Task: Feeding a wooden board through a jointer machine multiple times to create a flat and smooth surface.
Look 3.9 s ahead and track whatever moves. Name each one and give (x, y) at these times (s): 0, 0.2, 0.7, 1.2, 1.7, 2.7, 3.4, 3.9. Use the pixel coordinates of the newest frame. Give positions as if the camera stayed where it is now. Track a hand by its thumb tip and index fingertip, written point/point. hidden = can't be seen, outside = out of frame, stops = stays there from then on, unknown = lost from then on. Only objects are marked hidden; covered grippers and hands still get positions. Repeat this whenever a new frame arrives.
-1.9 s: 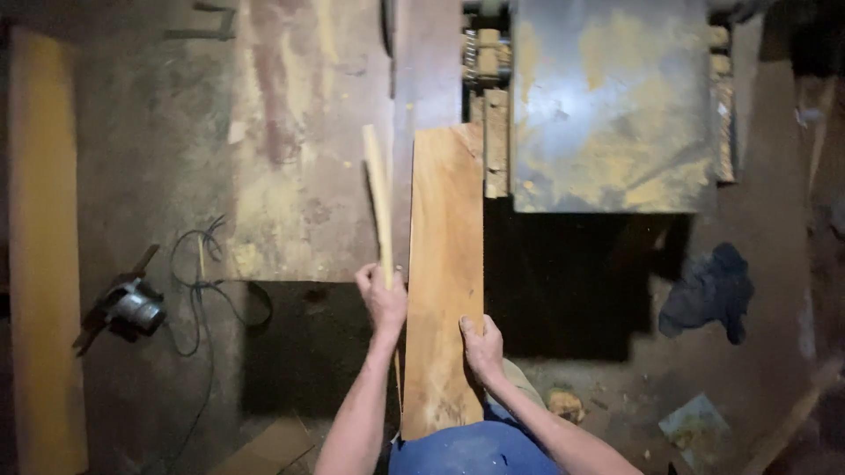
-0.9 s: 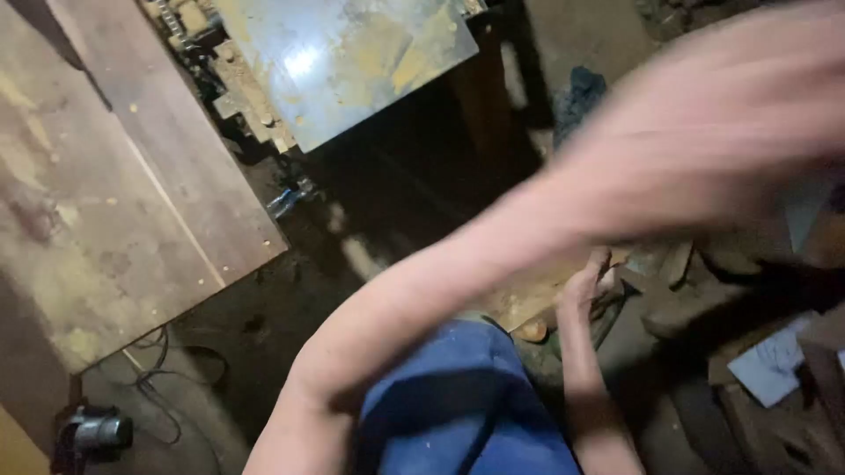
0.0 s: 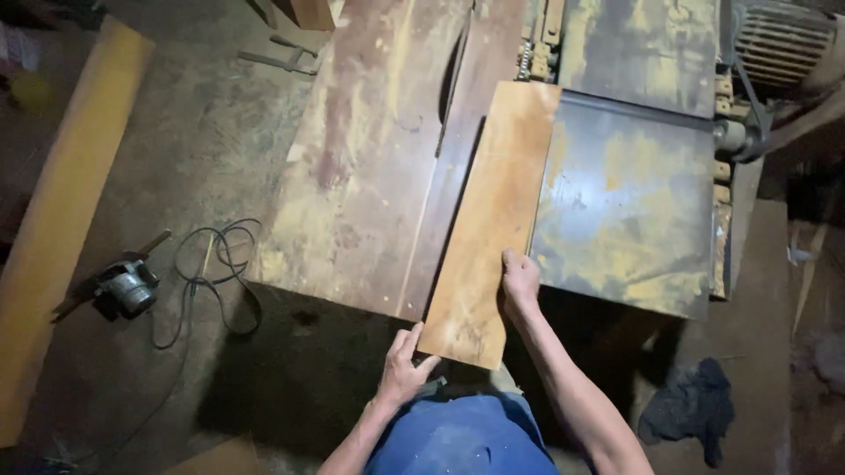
straight-edged wooden board: (492, 222) (468, 187) (477, 92) (489, 37) (494, 12) outside (479, 121) (391, 261)
left hand: (438, 359)/(421, 322) (426, 316)/(410, 288) (484, 252)/(475, 221) (489, 193)/(486, 169) (492, 157)/(494, 134) (500, 132)/(497, 104) (442, 294)/(438, 280) (322, 339)/(303, 322)
right hand: (508, 250)/(507, 262) (487, 217)/(495, 230) (482, 165)/(503, 154) (490, 116)/(512, 105) (499, 78)/(520, 67) (500, 55)/(516, 45) (488, 213)/(503, 213) (460, 307)/(468, 322)

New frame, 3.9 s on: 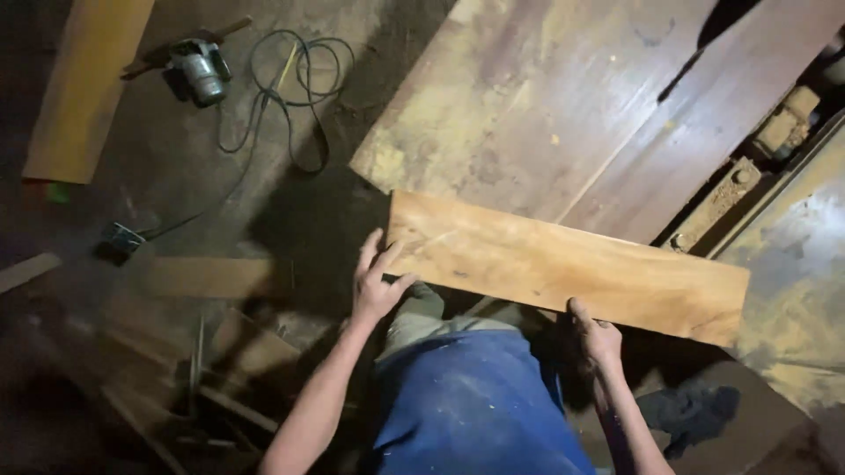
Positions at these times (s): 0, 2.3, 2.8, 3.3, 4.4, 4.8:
straight-edged wooden board: (565, 268) (621, 44) (621, 44) (621, 44) (497, 157) outside
left hand: (412, 267)/(400, 242) outside outside outside (459, 205)/(535, 238) outside

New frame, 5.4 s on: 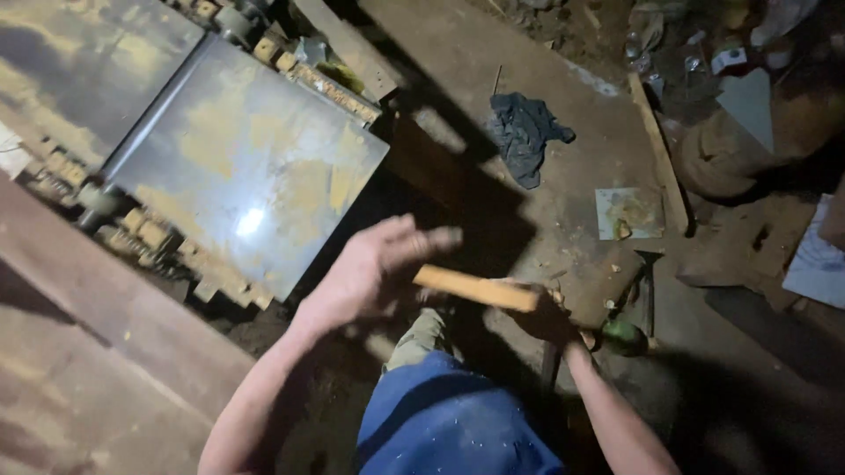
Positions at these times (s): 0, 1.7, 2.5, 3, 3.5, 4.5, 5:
straight-edged wooden board: (478, 289) (512, 109) (407, 104) hidden hidden hidden hidden
live-edge wooden board: hidden (432, 128) (565, 122) (382, 138) (313, 243) (309, 410) (275, 399)
left hand: (433, 283)/(446, 249) (415, 153)/(415, 157) (522, 150)/(510, 143) (352, 187)/(362, 206) (381, 376)/(363, 370) outside outside
right hand: (505, 303)/(505, 276) (580, 171)/(582, 163) unknown

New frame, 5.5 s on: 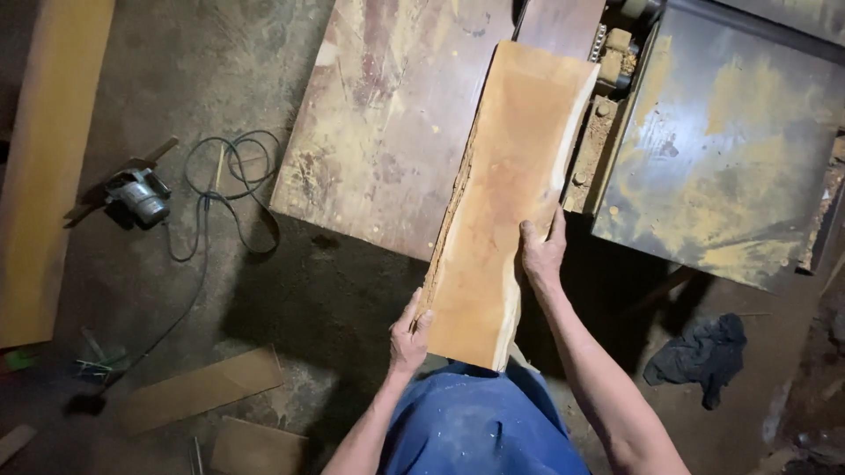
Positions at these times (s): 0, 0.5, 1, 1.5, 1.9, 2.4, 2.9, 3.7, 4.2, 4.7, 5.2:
live-edge wooden board: (504, 205) (515, 185) (520, 178) (522, 167) (526, 156) (529, 141) (532, 118) (536, 96) (542, 72) (544, 61) (550, 48)
left hand: (429, 313)/(420, 290) (434, 294)/(426, 272) (435, 288)/(428, 268) (441, 268)/(434, 250) (443, 256)/(441, 239) (448, 239)/(448, 222) (453, 218)/(455, 202) (460, 198)/(463, 181) (470, 177)/(471, 161) (524, 185)/(531, 169) (542, 152)/(552, 135)
right hand: (522, 219)/(555, 197) (530, 202)/(564, 183) (536, 198)/(568, 179) (540, 187)/(575, 168) (544, 177)/(578, 158) (548, 160)/(583, 141) (551, 139)/(589, 119) (526, 211)/(559, 185) (532, 184)/(563, 160) (536, 167)/(568, 143) (544, 134)/(572, 113)

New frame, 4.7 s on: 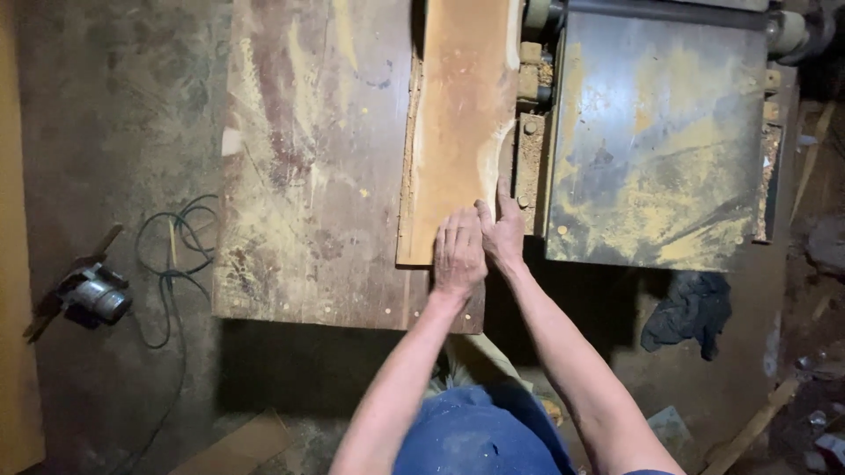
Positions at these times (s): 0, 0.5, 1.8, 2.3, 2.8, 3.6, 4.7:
live-edge wooden board: (461, 92) (472, 74) (472, 30) (466, 5) outside (486, 97) (314, 322)
left hand: (466, 234)/(470, 217) (476, 196)/(483, 177) (482, 113)/(488, 96) (479, 80)/(487, 56) (485, 44)/(490, 26) (459, 222)/(464, 204) (169, 449)/(169, 414)
right hand: (478, 204)/(504, 174) (478, 170)/(501, 143) (480, 92)/(505, 62) (478, 51)/(506, 25) (480, 22)/outside (480, 187)/(514, 165) (338, 328)/(342, 327)

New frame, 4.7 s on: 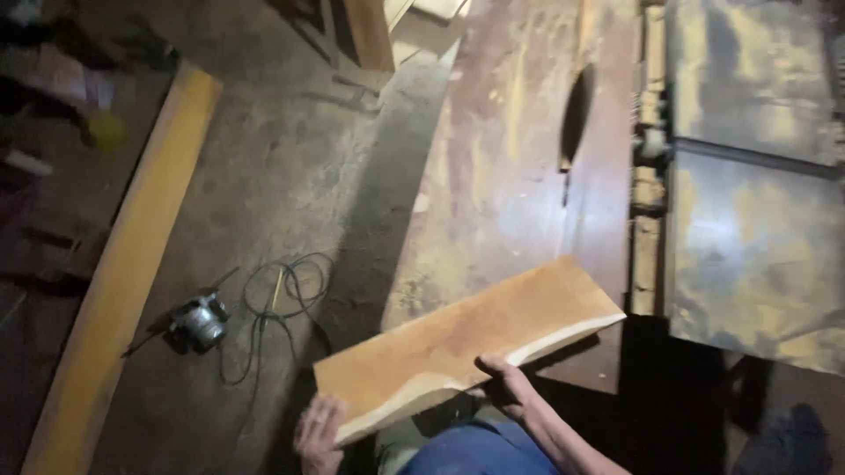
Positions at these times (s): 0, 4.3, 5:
live-edge wooden board: (465, 346) hidden outside
left hand: (335, 437)/(341, 403) outside outside

